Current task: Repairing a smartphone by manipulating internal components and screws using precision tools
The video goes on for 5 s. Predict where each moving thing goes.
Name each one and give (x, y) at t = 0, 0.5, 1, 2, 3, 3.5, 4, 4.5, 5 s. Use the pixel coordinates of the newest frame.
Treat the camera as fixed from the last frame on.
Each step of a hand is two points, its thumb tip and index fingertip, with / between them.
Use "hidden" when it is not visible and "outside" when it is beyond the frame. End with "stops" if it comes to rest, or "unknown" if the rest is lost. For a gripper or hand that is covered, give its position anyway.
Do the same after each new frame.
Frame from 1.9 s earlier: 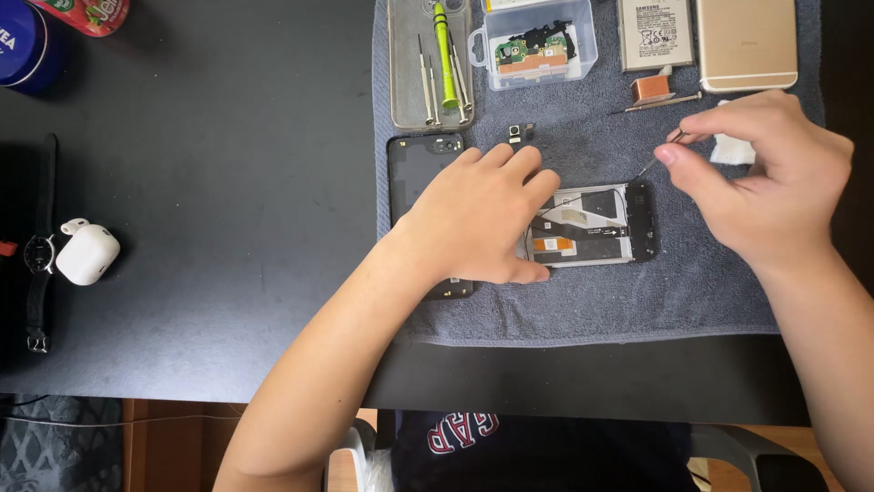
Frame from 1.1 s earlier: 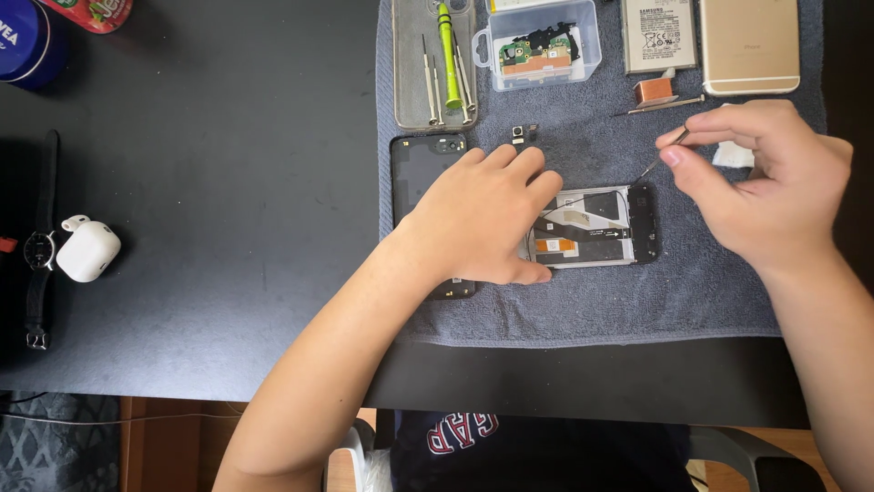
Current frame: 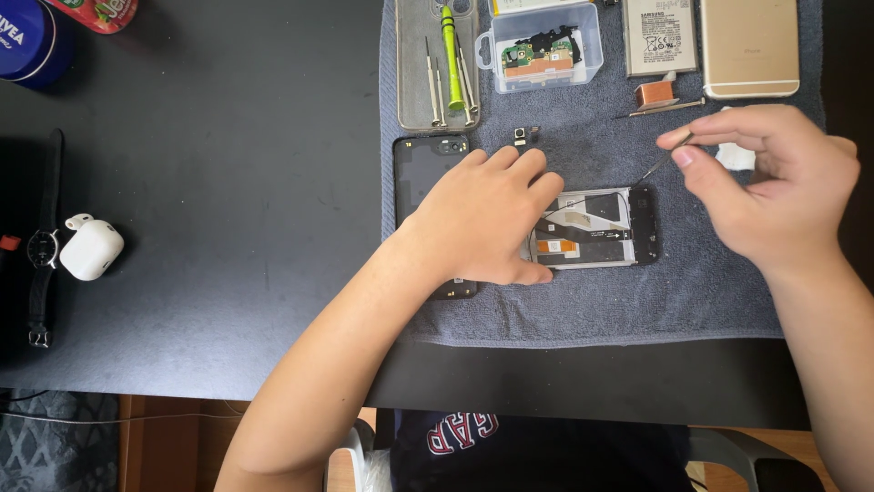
thin silver precision screwdriver: (664, 160) (686, 153) (686, 144) (688, 140) (688, 142) (689, 148) (685, 146) stops
left hand: (545, 278)/(539, 198) (572, 195)/(579, 199) (623, 177)/(626, 187) (656, 184)/(644, 204) (650, 183)/(643, 210) (627, 162)/(623, 159) (612, 178)/(617, 194) (666, 194)/(658, 208) (647, 183)/(661, 187)
right hand: (679, 141)/(697, 131) (701, 125)/(733, 123) (696, 126)/(720, 122) (700, 120)/(726, 118) stops

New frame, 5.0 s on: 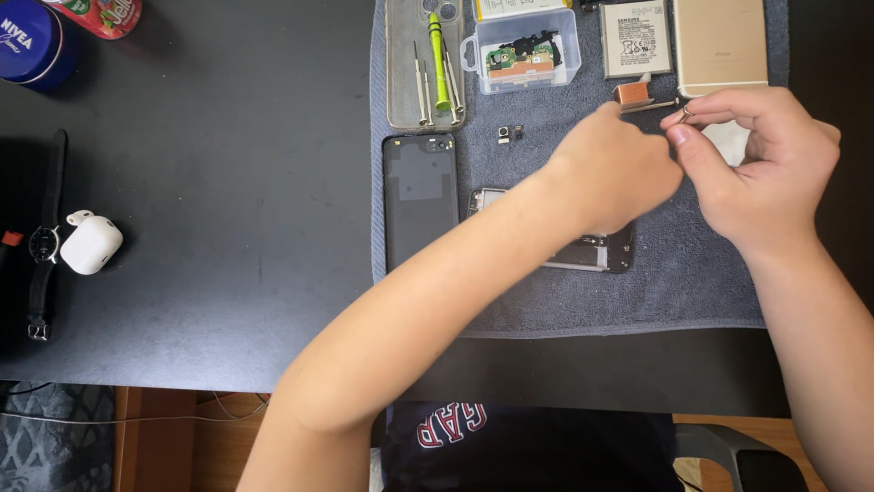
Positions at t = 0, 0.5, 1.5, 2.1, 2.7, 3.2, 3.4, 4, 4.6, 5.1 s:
thin silver precision screwdriver: (664, 137) (678, 131) (680, 129) (678, 136) (669, 141) (659, 153) (648, 157) stops
opened smartphone chassis: (550, 230) (550, 230) (550, 230) (550, 230) (550, 230) (536, 219) stops
left hand: (629, 180)/(643, 184) (619, 196)/(630, 184) (617, 173)/(622, 159) (544, 30)/(567, 15) (551, 288)/(563, 193) (537, 267)/(533, 187) (528, 269)/(524, 183) stops
right hand: (677, 117)/(698, 112) (690, 108)/(714, 107) (694, 107)/(715, 107) (697, 108)/(720, 106) (687, 112)/(706, 111) (671, 130)/(697, 124) (660, 137)/(682, 132) (652, 139)/(672, 132) (655, 135)/(668, 141) (654, 132)/(675, 135)

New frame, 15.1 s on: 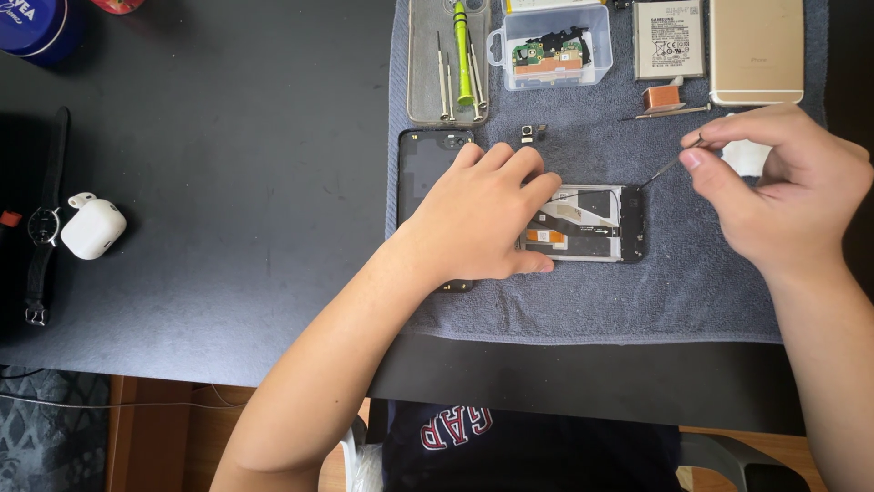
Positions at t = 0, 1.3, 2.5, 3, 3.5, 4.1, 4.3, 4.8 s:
thin silver precision screwdriver: (672, 163) (670, 164) (710, 142) stops
left hand: (544, 269)/(542, 192) (545, 269)/(543, 192) (630, 172)/(633, 197) (663, 191)/(650, 207) (657, 183)/(649, 203) (663, 186)/(649, 208) (662, 189)/(653, 209) (594, 37)/(587, 35)
right hand: (686, 140)/(709, 136) (683, 145)/(706, 135) (739, 117)/(754, 115) (730, 119)/(751, 115) (734, 118)/(752, 114) stops

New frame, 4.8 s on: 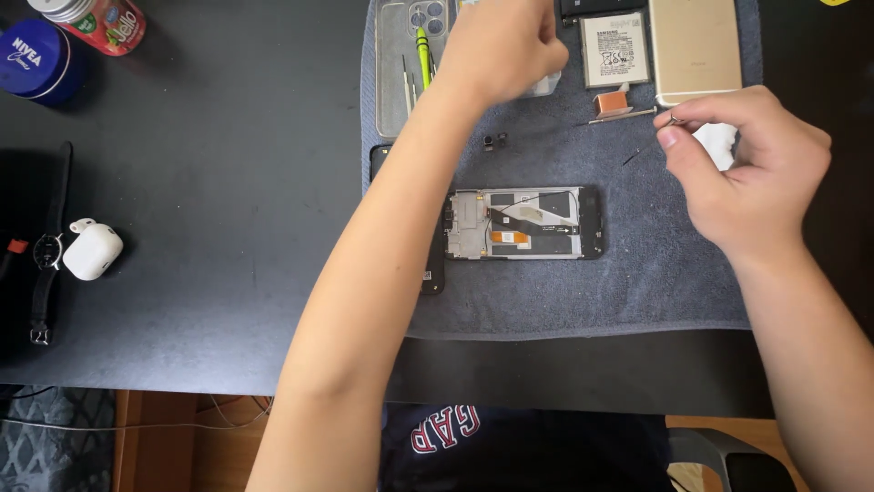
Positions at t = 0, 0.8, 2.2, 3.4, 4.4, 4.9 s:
thin silver precision screwdriver: (649, 142) (631, 174) (610, 196) (609, 198) stops
opened smartphone chassis: (524, 223) (524, 223) (513, 203) stops
left hand: (544, 52)/(537, 51) (540, 248)/(537, 183) (493, 250)/(485, 165) (491, 247)/(477, 174) stops
right hand: (670, 118)/(681, 118) (637, 147)/(649, 152) (614, 181)/(632, 183) (611, 193)/(632, 195) (603, 193)/(626, 189) (609, 191)/(620, 187)

